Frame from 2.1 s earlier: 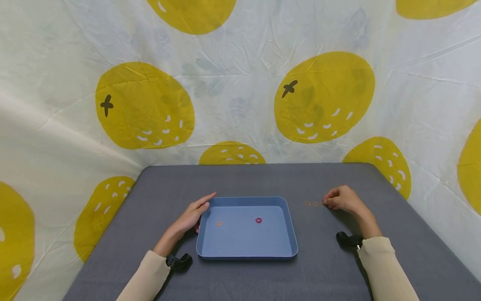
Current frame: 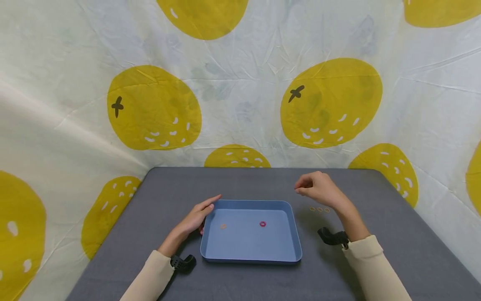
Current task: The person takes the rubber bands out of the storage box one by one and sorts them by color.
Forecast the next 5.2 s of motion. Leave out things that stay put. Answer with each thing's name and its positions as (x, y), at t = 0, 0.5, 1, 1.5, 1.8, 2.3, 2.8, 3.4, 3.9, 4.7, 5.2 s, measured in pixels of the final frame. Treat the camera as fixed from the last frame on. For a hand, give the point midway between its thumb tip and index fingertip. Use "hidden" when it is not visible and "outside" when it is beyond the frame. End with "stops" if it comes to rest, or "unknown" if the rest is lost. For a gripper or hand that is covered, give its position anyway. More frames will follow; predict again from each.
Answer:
yellow rubber band: (223, 227) (223, 227) (223, 227) (223, 227) (223, 227) (224, 226) (223, 226) (224, 227) (225, 227) (226, 224) (238, 213)
right hand: (301, 192) (275, 193) (255, 202) (236, 213) (228, 223) (228, 226) (227, 227) (229, 227) (230, 226) (232, 222) (241, 212)

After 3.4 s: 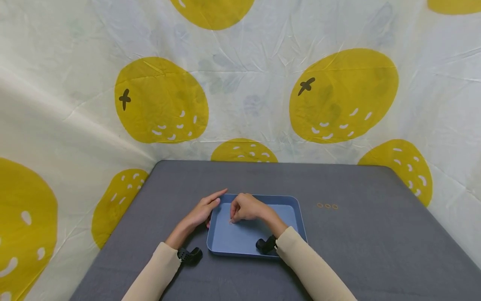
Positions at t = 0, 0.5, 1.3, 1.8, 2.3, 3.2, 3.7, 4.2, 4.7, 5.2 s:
yellow rubber band: (231, 222) (231, 222) (232, 219) (245, 209) (263, 200) (303, 197) (318, 199) (328, 199) (338, 202) (341, 205)
right hand: (236, 222) (236, 221) (238, 217) (248, 207) (270, 202) (311, 200) (326, 201) (338, 201) (346, 204) (349, 207)

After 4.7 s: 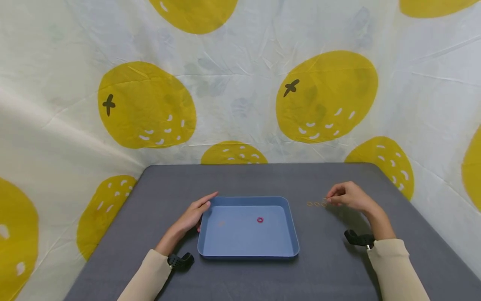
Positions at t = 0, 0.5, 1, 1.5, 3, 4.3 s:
right hand: (333, 201) (336, 204) (340, 206) (339, 206) (338, 202) (325, 191)

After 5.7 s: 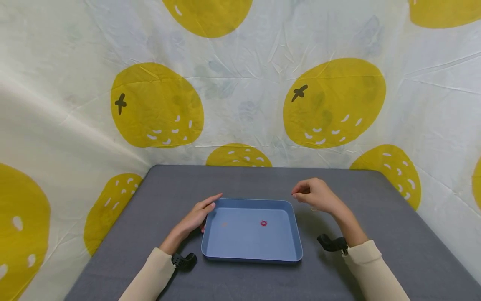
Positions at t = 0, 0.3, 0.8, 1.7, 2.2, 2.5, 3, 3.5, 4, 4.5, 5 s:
yellow rubber band: (224, 225) (224, 225) (224, 225) (224, 225) (224, 225) (224, 224) (224, 224) (224, 224) (226, 223) (235, 213) (249, 198)
right hand: (299, 197) (286, 196) (267, 198) (236, 214) (229, 223) (230, 224) (230, 225) (230, 224) (232, 221) (239, 211) (255, 200)

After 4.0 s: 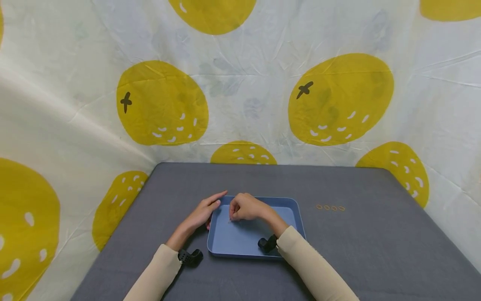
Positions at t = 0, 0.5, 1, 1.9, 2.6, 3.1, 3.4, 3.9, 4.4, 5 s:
yellow rubber band: (231, 221) (240, 211) (254, 197) (293, 190) (316, 193) (331, 196) (338, 198) (347, 206) stops
right hand: (237, 219) (244, 209) (260, 198) (301, 192) (324, 196) (339, 198) (346, 200) (356, 209) (358, 211) (360, 210)

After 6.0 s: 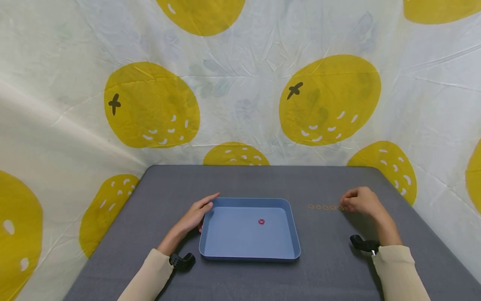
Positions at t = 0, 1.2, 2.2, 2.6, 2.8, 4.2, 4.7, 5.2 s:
red rubber band: (262, 222) (262, 222) (262, 222) (262, 222) (262, 222) (261, 221) (265, 210) (287, 201)
right hand: (348, 204) (317, 195) (278, 196) (266, 204) (262, 211) (269, 217) (271, 208) (293, 200)

